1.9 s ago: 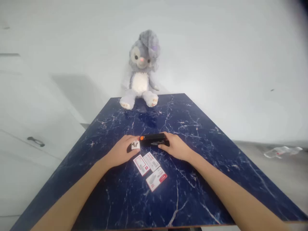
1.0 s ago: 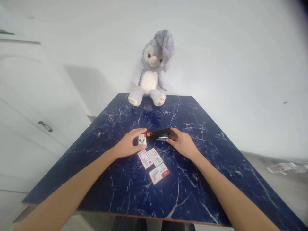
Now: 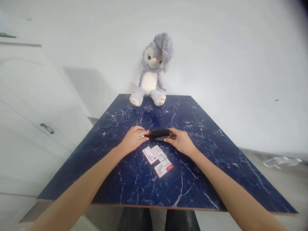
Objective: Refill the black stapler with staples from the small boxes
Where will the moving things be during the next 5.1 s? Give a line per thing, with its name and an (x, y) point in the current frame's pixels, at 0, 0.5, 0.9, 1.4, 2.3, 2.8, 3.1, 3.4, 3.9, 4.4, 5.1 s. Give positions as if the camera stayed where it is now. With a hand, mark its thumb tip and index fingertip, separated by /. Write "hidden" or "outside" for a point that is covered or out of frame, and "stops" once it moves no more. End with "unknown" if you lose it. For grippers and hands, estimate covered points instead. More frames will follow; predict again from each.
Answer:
black stapler with orange button: (159, 135) (159, 138) (158, 138) (158, 136) (161, 136) (161, 134) (161, 136) (165, 145) (167, 145) (172, 144) (172, 144)
red and white staple box: (159, 153) (159, 153) (159, 153) (159, 153) (159, 153) (159, 153) (159, 153) (159, 153) (159, 153) (159, 152) (163, 140)
left hand: (148, 138)/(150, 133) (148, 138)/(149, 132) (149, 139)/(150, 133) (148, 139)/(148, 130) (151, 137)/(150, 134) (149, 135)/(148, 133) (148, 135)/(148, 132) (152, 144)/(151, 139) (151, 143)/(152, 134) (147, 134)/(148, 126) (157, 145)/(160, 136)
right hand: (166, 139)/(166, 133) (168, 142)/(174, 138) (170, 143)/(172, 132) (165, 149)/(172, 131) (166, 141)/(168, 140) (176, 140)/(174, 138) (181, 142)/(181, 137) (182, 156)/(183, 157) (190, 155)/(189, 154) (166, 160)/(167, 157) (167, 151)/(171, 139)

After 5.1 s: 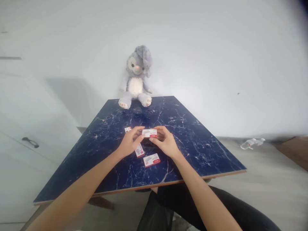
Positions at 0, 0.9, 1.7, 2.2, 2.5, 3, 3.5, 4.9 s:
red and white staple box: (150, 133) (146, 132) (143, 133) (143, 134) (142, 133) (144, 134) (140, 132) (139, 131)
left hand: (144, 136)/(146, 129) (139, 130)/(140, 129) (139, 130)/(136, 128) (142, 132)/(140, 128) (141, 130)/(139, 128) (142, 132)/(139, 128) (138, 129)/(135, 128) (136, 128)/(133, 128)
right hand: (152, 139)/(154, 130) (156, 132)/(156, 131) (152, 139)/(150, 137) (150, 141)/(149, 142) (150, 141)/(150, 141) (151, 139)/(150, 140) (157, 136)/(156, 137) (147, 152)/(146, 148)

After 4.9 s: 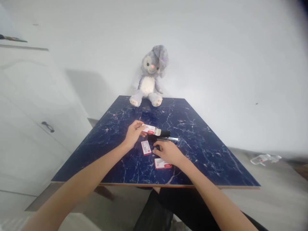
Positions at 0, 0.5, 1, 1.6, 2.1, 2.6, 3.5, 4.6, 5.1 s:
black stapler with orange button: (160, 136) (160, 136) (160, 136) (160, 136) (160, 136) (160, 136) (160, 136) (154, 132) (152, 132)
red and white staple box: (149, 130) (152, 134) (154, 138) (160, 139) (159, 140) (159, 140) (156, 149) stops
left hand: (147, 126)/(143, 126) (152, 131)/(148, 130) (154, 137)/(150, 135) (159, 144)/(161, 137) (160, 145)/(161, 132) (159, 145)/(159, 128) (159, 142)/(159, 139) (147, 136)/(149, 127) (145, 136)/(147, 128)
right hand: (154, 151)/(154, 147) (162, 139)/(160, 136) (165, 139)/(163, 135) (176, 133)/(173, 129) (167, 135)/(164, 133) (168, 135)/(162, 135) (177, 128)/(175, 126) (176, 135)/(173, 132) (176, 129)/(178, 129)

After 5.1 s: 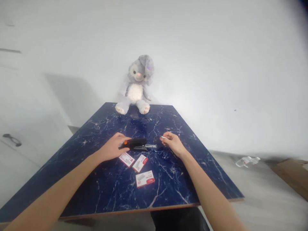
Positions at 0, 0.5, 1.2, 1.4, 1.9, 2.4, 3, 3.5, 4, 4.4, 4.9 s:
red and white staple box: (140, 163) (140, 163) (140, 163) (140, 163) (140, 163) (140, 163) (140, 163) (140, 163) (140, 163) (133, 164) (124, 166)
red and white staple box: (145, 178) (145, 178) (145, 178) (145, 178) (145, 178) (145, 178) (145, 178) (145, 178) (146, 171) (138, 163) (123, 162)
left hand: (128, 148)/(131, 140) (130, 150)/(133, 142) (130, 150)/(134, 142) (130, 150)/(133, 142) (130, 151)/(133, 142) (129, 151)/(134, 141) (131, 150)/(135, 140) (134, 151)/(136, 139) (131, 150)/(134, 143) (131, 150)/(135, 144) (120, 138)/(125, 138)
right hand: (162, 140)/(164, 139) (155, 144)/(156, 141) (151, 148)/(152, 147) (152, 146)/(153, 146) (152, 148)/(152, 147) (153, 146)/(153, 144) (147, 157)/(155, 136) (149, 155)/(158, 138) (140, 177)/(144, 173) (137, 170)/(140, 169) (116, 172)/(124, 164)

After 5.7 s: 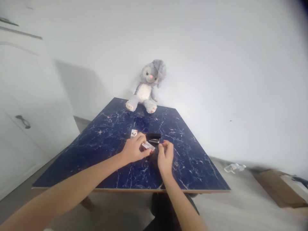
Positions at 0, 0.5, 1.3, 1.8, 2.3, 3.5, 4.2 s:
black stapler with orange button: (153, 138) (153, 139) (154, 141) (154, 142) (155, 142) (153, 142) (180, 134)
small white box with black picture: (134, 133) (134, 133) (134, 133) (134, 133) (135, 133) (146, 136) (172, 131)
red and white staple box: (148, 146) (149, 147) (148, 144) (147, 144) (148, 143) (148, 144) (175, 137)
left hand: (149, 150)/(146, 144) (150, 152)/(150, 145) (147, 153)/(151, 135) (146, 154)/(147, 132) (139, 135)/(142, 128) (148, 153)/(146, 129) (177, 143)/(175, 124)
right hand: (162, 145)/(163, 142) (159, 139)/(158, 139) (158, 141)/(156, 142) (158, 142)/(156, 138) (160, 139)/(157, 141) (158, 142)/(156, 142) (186, 131)/(182, 135)

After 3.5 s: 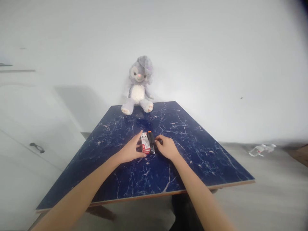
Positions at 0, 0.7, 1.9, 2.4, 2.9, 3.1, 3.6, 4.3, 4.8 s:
black stapler with orange button: (152, 142) (180, 128) (189, 121) (189, 121) (188, 121) (188, 121) (164, 124) (119, 130) (116, 129)
small white box with black picture: (144, 137) (174, 126) (181, 122) (181, 122) (181, 122) (181, 122) (158, 124) (110, 130) (112, 134)
red and white staple box: (146, 145) (177, 131) (184, 127) (184, 127) (184, 127) (184, 127) (162, 130) (113, 134) (115, 136)
left hand: (147, 155)/(142, 130) (180, 138)/(173, 117) (174, 130)/(170, 118) (155, 134)/(157, 131) (150, 131)/(152, 129) (127, 129)/(130, 129) (120, 132)/(122, 130) (107, 131)/(109, 132) (107, 128)/(108, 125)
right hand: (157, 141)/(155, 141) (187, 122)/(184, 128) (199, 118)/(195, 115) (157, 135)/(154, 134) (174, 125)/(172, 119) (193, 120)/(200, 116) (168, 121)/(167, 120) (111, 138)/(119, 124) (115, 141)/(117, 123)

